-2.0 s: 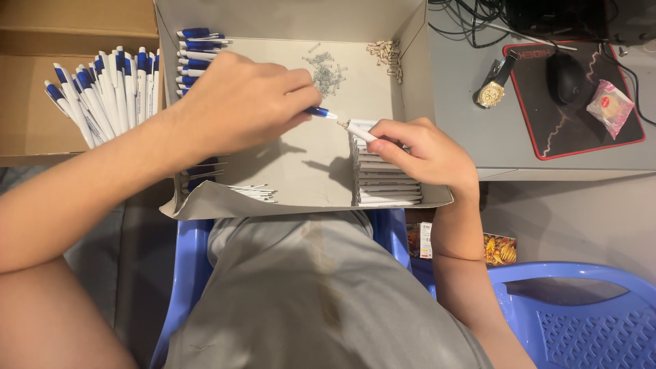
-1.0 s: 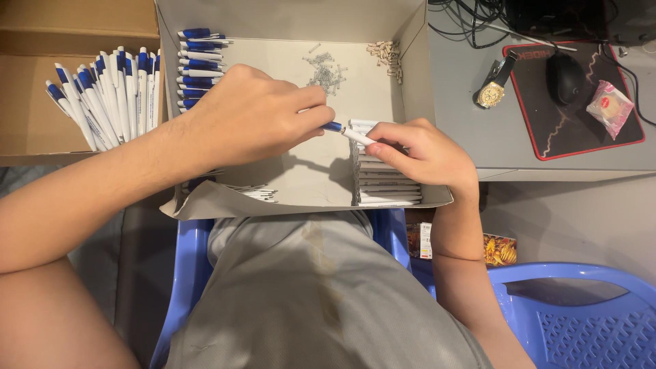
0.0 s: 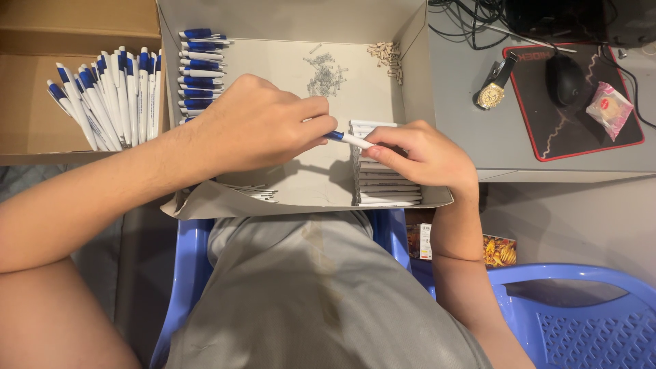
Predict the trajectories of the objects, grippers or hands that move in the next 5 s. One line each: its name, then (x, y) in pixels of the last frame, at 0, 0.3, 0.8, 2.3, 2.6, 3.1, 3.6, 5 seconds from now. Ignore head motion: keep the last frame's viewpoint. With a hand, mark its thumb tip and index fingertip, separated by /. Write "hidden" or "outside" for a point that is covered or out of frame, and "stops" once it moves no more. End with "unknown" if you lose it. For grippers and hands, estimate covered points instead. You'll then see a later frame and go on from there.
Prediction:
white pen barrel: (364, 145) (363, 145) (359, 150) (335, 147) stops
blue pen top with clicker: (333, 135) (332, 135) (327, 144) (284, 152) stops
left hand: (322, 120)/(301, 127) (325, 126)/(303, 127) (329, 149)/(337, 133) (290, 155)/(297, 152) (291, 155)/(298, 153) (291, 152)/(299, 147) stops
right hand: (370, 151)/(371, 158) (369, 151)/(370, 159) (369, 156)/(367, 161) (377, 147)/(364, 143) (374, 146)/(364, 142) (373, 145)/(358, 145) (370, 146)/(355, 147) (371, 143)/(365, 161)

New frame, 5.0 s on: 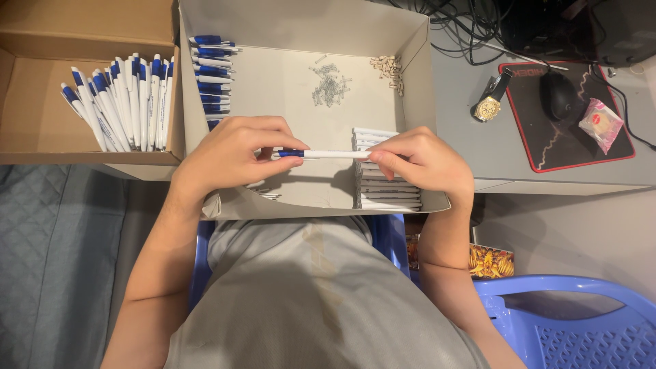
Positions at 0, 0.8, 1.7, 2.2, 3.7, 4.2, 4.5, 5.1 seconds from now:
right hand: (373, 151)/(367, 168) (373, 149)/(391, 181) (374, 148)/(389, 183) (377, 156)/(370, 142) (377, 153)/(365, 153) (378, 150)/(367, 159) (378, 149)/(372, 163) (374, 147)/(384, 172)

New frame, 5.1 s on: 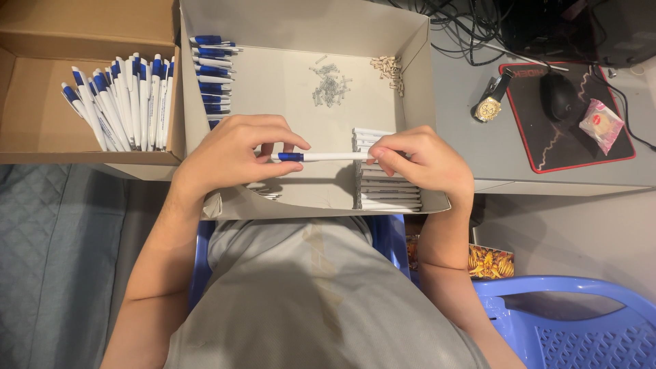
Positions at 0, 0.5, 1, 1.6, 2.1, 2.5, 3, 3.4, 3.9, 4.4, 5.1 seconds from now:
left hand: (299, 166)/(306, 152) (300, 167)/(308, 151) (298, 155)/(305, 151) (296, 149)/(303, 149) (297, 152)/(304, 148) (298, 155)/(305, 147) (298, 156)/(305, 150) (298, 160)/(304, 149) (300, 162)/(306, 147) (299, 164)/(306, 147) (300, 155)/(307, 142)
right hand: (374, 147)/(385, 172) (373, 149)/(389, 176) (375, 152)/(368, 152) (377, 155)/(371, 145) (378, 154)/(371, 146) (378, 153)/(371, 148) (377, 152)/(367, 150) (378, 150)/(367, 155) (379, 148)/(370, 159) (375, 146)/(383, 170) (377, 152)/(368, 153)

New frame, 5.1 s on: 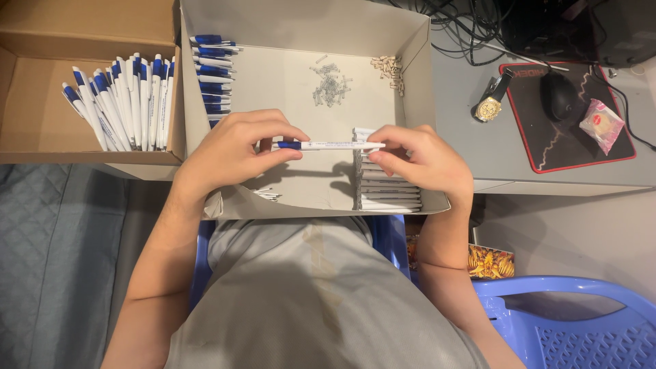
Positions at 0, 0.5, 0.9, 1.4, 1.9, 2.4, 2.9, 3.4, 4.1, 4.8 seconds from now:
right hand: (377, 152)/(368, 153) (376, 156)/(369, 147) (376, 156)/(367, 149) (376, 154)/(367, 153) (376, 152)/(366, 156) (376, 149)/(370, 163) (373, 148)/(384, 172) (376, 148)/(375, 166) (375, 152)/(363, 158) (371, 150)/(378, 173)

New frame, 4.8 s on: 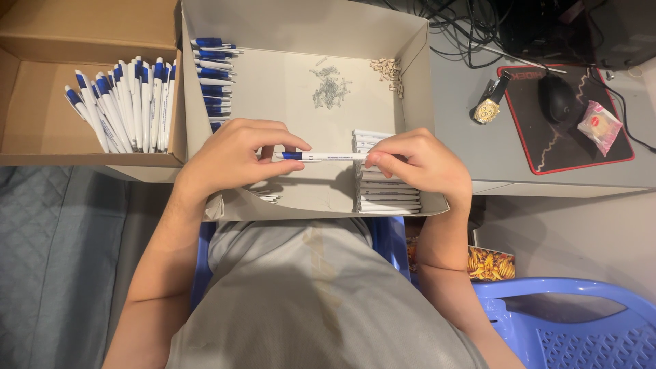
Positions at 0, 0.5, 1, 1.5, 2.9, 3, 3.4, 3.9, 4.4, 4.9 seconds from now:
white pen barrel: (338, 156) (339, 156) (339, 151) (339, 152) (338, 152) (338, 153) (338, 153) (336, 156) (330, 145) (237, 112)
blue pen top with clicker: (291, 156) (291, 155) (293, 154) (294, 155) (292, 149) (293, 149) (293, 150) (292, 150) (285, 131) (218, 69)
left hand: (301, 165)/(307, 153) (301, 165)/(308, 152) (301, 164)/(312, 145) (298, 152)/(310, 146) (300, 158)/(306, 146) (300, 155)/(306, 144) (297, 156)/(303, 156) (298, 156)/(301, 153) (295, 139)/(301, 132) (228, 81)/(226, 79)
right hand: (370, 151)/(377, 174) (372, 151)/(381, 173) (374, 151)/(359, 145) (375, 151)/(361, 146) (371, 154)/(358, 159) (370, 155)/(358, 159) (371, 153)/(357, 155) (370, 157)/(362, 166) (370, 155)/(361, 162) (368, 159)/(368, 164)

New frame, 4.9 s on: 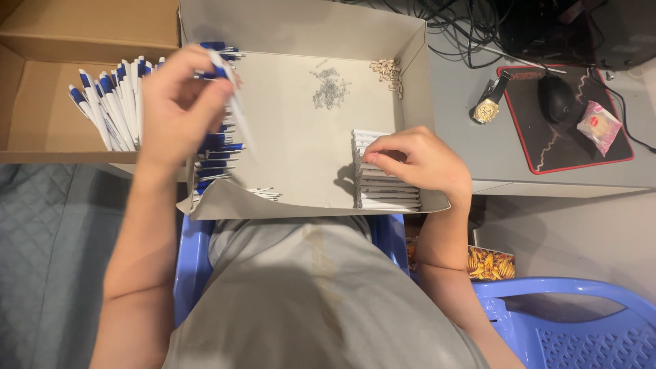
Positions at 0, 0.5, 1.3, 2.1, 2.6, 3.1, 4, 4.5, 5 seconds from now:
white pen barrel: (238, 111) (130, 65) (142, 107) hidden hidden hidden hidden hidden hidden
blue pen top with clicker: (219, 69) (125, 19) (143, 59) hidden hidden hidden hidden hidden hidden
thin white ink refill: hidden hidden hidden hidden hidden hidden (295, 157) (357, 135) (361, 131)
left hand: (230, 80)/(228, 78) (122, 2)/(106, 18) (159, 65)/(141, 48) (175, 36)/(167, 48) (262, 179)/(257, 175) (258, 193)/(256, 189) (295, 168)/(290, 166) (351, 138)/(354, 134) (325, 87)/(326, 87)
right hand: (368, 158)/(368, 163) (366, 158)/(365, 163) (367, 160)/(368, 164) (379, 152)/(376, 157) (371, 154)/(366, 156) (370, 154)/(366, 156) (368, 155)/(368, 155) (371, 154)/(364, 149) (373, 149)/(377, 159)

